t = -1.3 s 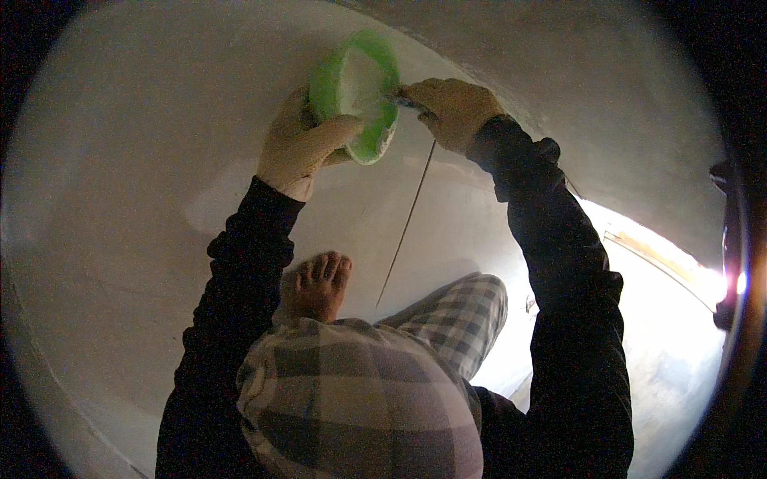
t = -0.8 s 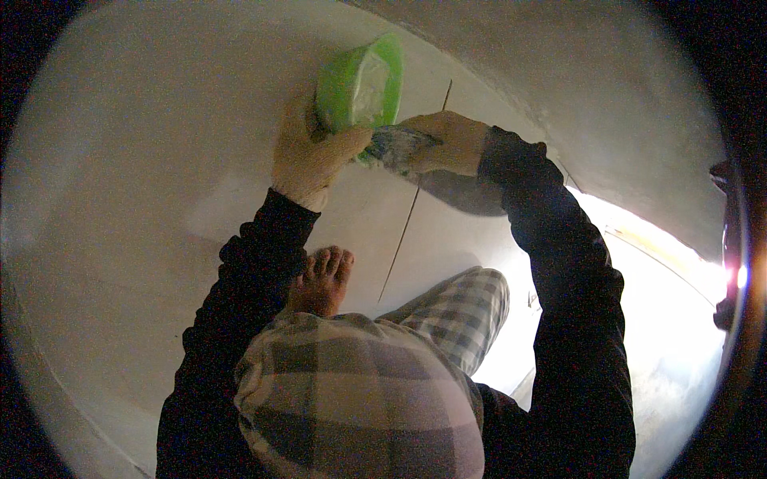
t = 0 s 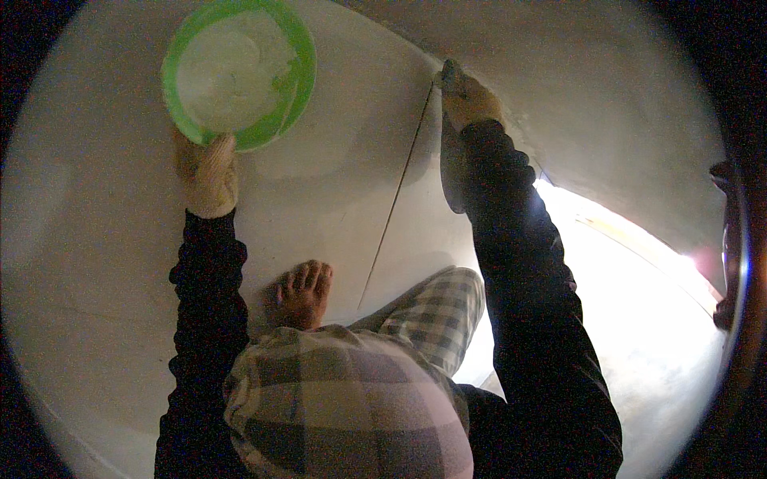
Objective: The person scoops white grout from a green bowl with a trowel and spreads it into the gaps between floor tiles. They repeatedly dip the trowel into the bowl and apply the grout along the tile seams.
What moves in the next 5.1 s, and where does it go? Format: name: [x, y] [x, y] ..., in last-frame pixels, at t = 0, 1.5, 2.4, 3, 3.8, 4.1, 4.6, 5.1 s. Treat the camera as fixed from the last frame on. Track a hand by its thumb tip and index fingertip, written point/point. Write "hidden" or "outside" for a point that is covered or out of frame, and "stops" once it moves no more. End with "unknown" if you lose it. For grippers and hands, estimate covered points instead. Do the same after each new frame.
green plastic bowl: [238, 74] [238, 79] [275, 71] [295, 114] [332, 107] [285, 106] [267, 99] [271, 94]
dark rubber flip-flop: [453, 139] [443, 102] [356, 122] [409, 199] [382, 174] [409, 219] [436, 160] [433, 179]
left hand: [223, 143]/[209, 117] [215, 142]/[209, 128] [232, 90]/[222, 70] [272, 97]/[252, 85] [329, 84]/[326, 62] [245, 99]/[241, 87] [209, 122]/[211, 100] [229, 116]/[219, 94]
right hand: [438, 88]/[446, 78] [439, 108]/[429, 89] [370, 127]/[345, 92] [388, 160]/[386, 145] [351, 164]/[332, 142] [404, 201]/[393, 184] [420, 119]/[430, 115] [413, 141]/[408, 122]

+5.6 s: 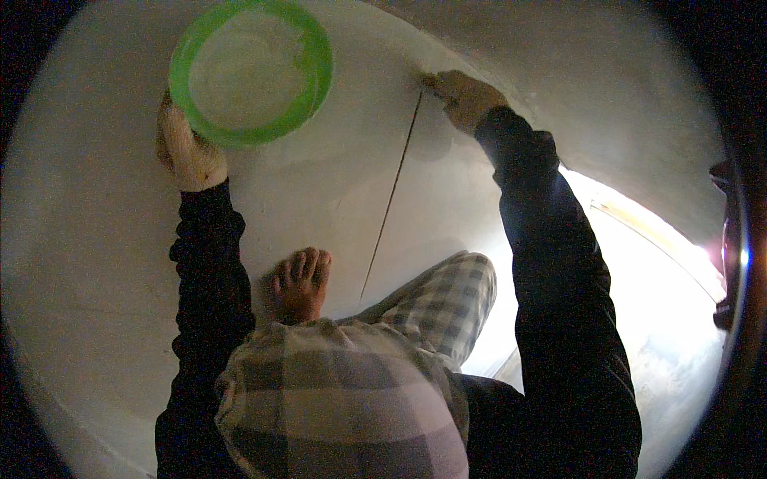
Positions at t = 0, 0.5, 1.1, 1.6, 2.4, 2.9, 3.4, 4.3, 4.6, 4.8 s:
green plastic bowl: [251, 72] [243, 47] [274, 21] [341, 37] [292, 19] [334, 18] [308, 36] [342, 64] [357, 70] [348, 68]
dark rubber flip-flop: [446, 98] [434, 66] [397, 55] [406, 62] [507, 142] [506, 118] [479, 50] [489, 115] [508, 89] [492, 101]
left hand: [208, 102]/[193, 81] [193, 84]/[176, 63] outside outside [221, 22]/[224, 13] [293, 30]/[276, 8] [278, 57]/[253, 31] [267, 62]/[264, 36] [306, 65]/[296, 28] [268, 34]/[290, 28]
right hand: [447, 103]/[425, 80] [440, 70]/[412, 54] [378, 85]/[348, 49] [406, 64]/[390, 55] [491, 96]/[488, 95] [499, 103]/[473, 81] [479, 44]/[455, 25] [498, 114]/[470, 95] [498, 75]/[482, 51] [499, 110]/[477, 88]

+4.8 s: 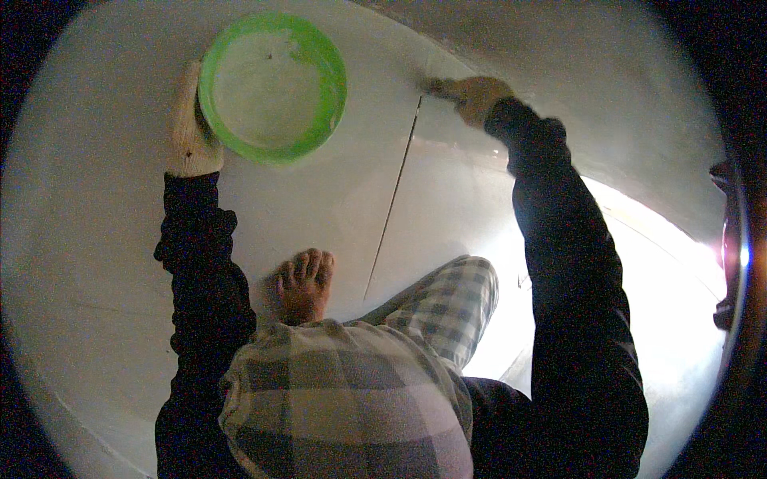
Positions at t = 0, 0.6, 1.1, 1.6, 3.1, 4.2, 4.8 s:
green plastic bowl: [272, 87] [302, 85] [312, 79] [338, 77] [323, 72] [325, 72] [334, 72]
dark rubber flip-flop: [451, 96] [403, 155] [411, 208] [408, 178] [468, 150] [447, 134] [464, 65]
left hand: [188, 72]/[215, 58] [251, 49]/[255, 37] [277, 45]/[285, 20] [324, 48]/[338, 16] [285, 29]/[294, 16] [279, 39]/[293, 16] [299, 35]/[312, 11]
right hand: [459, 106]/[433, 84] [395, 142]/[383, 105] [399, 183]/[392, 169] [403, 170]/[413, 148] [465, 101]/[459, 100] [445, 124]/[440, 107] [458, 62]/[453, 45]

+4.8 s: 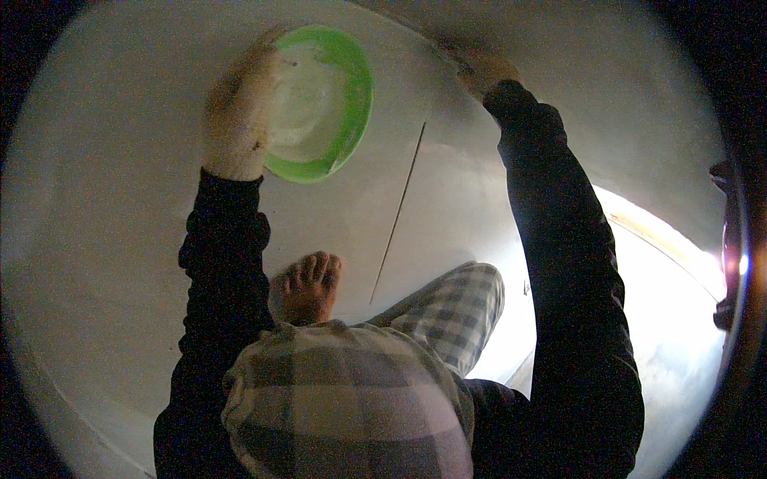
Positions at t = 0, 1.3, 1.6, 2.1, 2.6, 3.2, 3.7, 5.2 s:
green plastic bowl: [314, 103] [303, 107] [318, 100] [311, 86] [311, 83] [318, 88] [329, 82] [271, 80]
dark rubber flip-flop: [465, 69] [418, 191] [388, 112] [382, 147] [435, 149] [433, 155] [413, 151] [432, 148]
left hand: [271, 67]/[282, 36] [264, 59]/[272, 37] [284, 66]/[292, 35] [277, 63]/[283, 39] [275, 47]/[280, 31] [260, 57]/[265, 36] [312, 46]/[318, 14] [211, 71]/[211, 54]
right hand: [458, 66]/[452, 48] [401, 160]/[395, 136] [387, 121]/[374, 95] [335, 108]/[335, 103] [425, 119]/[421, 100] [416, 130]/[415, 97] [432, 161]/[396, 129] [418, 110]/[421, 91]

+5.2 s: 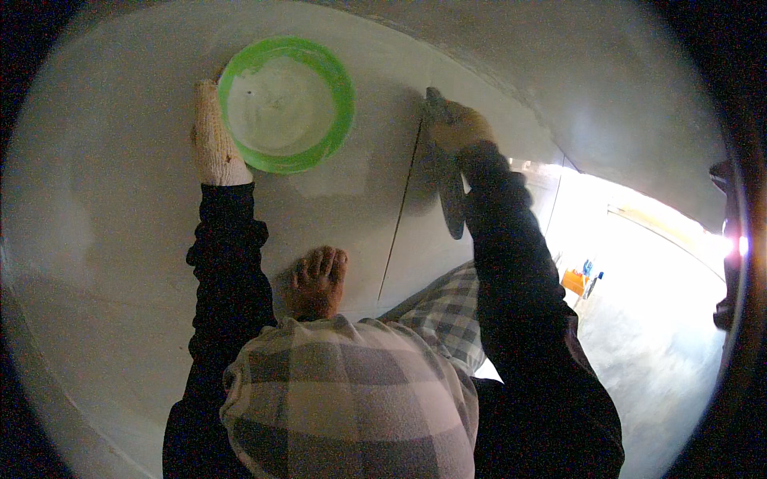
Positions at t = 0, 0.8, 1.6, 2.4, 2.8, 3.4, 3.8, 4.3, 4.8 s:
green plastic bowl: [286, 104] [291, 102] [296, 104] [317, 86] [318, 96] [305, 113] [295, 110] [306, 110] [334, 104]
dark rubber flip-flop: [447, 165] [448, 141] [465, 122] [418, 184] [376, 158] [400, 225] [417, 206] [425, 213] [388, 102]
left hand: [226, 97]/[224, 80] [225, 103]/[225, 85] [227, 103]/[233, 87] [268, 63]/[270, 46] [290, 71]/[285, 42] [251, 79]/[246, 59] [229, 88]/[241, 71] [272, 84]/[271, 58] [317, 70]/[329, 47]
right hand: [431, 128]/[433, 109] [431, 135]/[438, 120] [437, 84]/[442, 83] [424, 170]/[416, 148] [356, 178]/[339, 141] [407, 218]/[411, 201] [414, 207]/[428, 185] [423, 208]/[439, 179] [405, 109]/[380, 94]

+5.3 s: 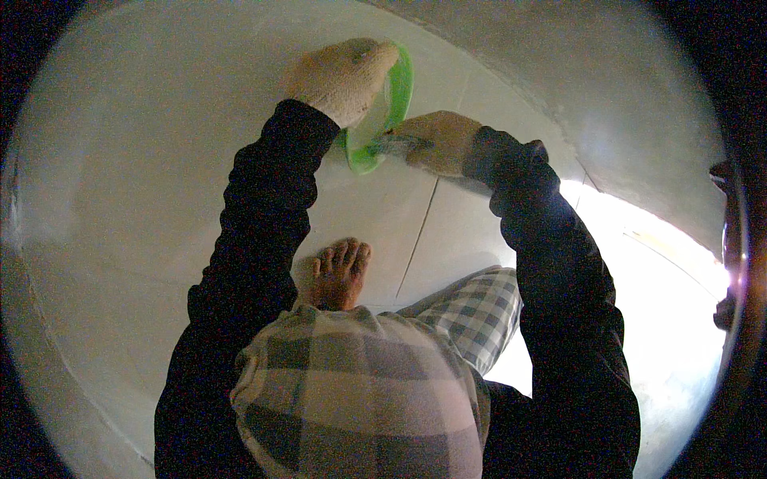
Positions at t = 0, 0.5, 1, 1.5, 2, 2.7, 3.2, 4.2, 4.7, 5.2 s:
green plastic bowl: [376, 110] [309, 119] [325, 112] [323, 116] [329, 125] [347, 123] [359, 128] [348, 132] [347, 132] [360, 124]
dark rubber flip-flop: [425, 159] [480, 204] [436, 159] [490, 151] [494, 137] [515, 168] [463, 203] [512, 160] [470, 202] [429, 216]
left hand: [363, 79]/[373, 54] [244, 98]/[254, 86] [256, 100]/[261, 78] [260, 103]/[264, 82] [262, 101]/[272, 88] [264, 92]/[287, 90] [285, 99]/[294, 86] [293, 89]/[302, 84] [296, 91]/[298, 85] [310, 75]/[319, 64]
right hand: [411, 162]/[382, 140] [472, 155]/[470, 143] [439, 146]/[437, 121] [462, 114]/[466, 112] [470, 112]/[464, 96] [491, 140]/[483, 127] [473, 192]/[455, 174] [479, 132]/[483, 111] [464, 173]/[453, 153] [421, 232]/[397, 200]

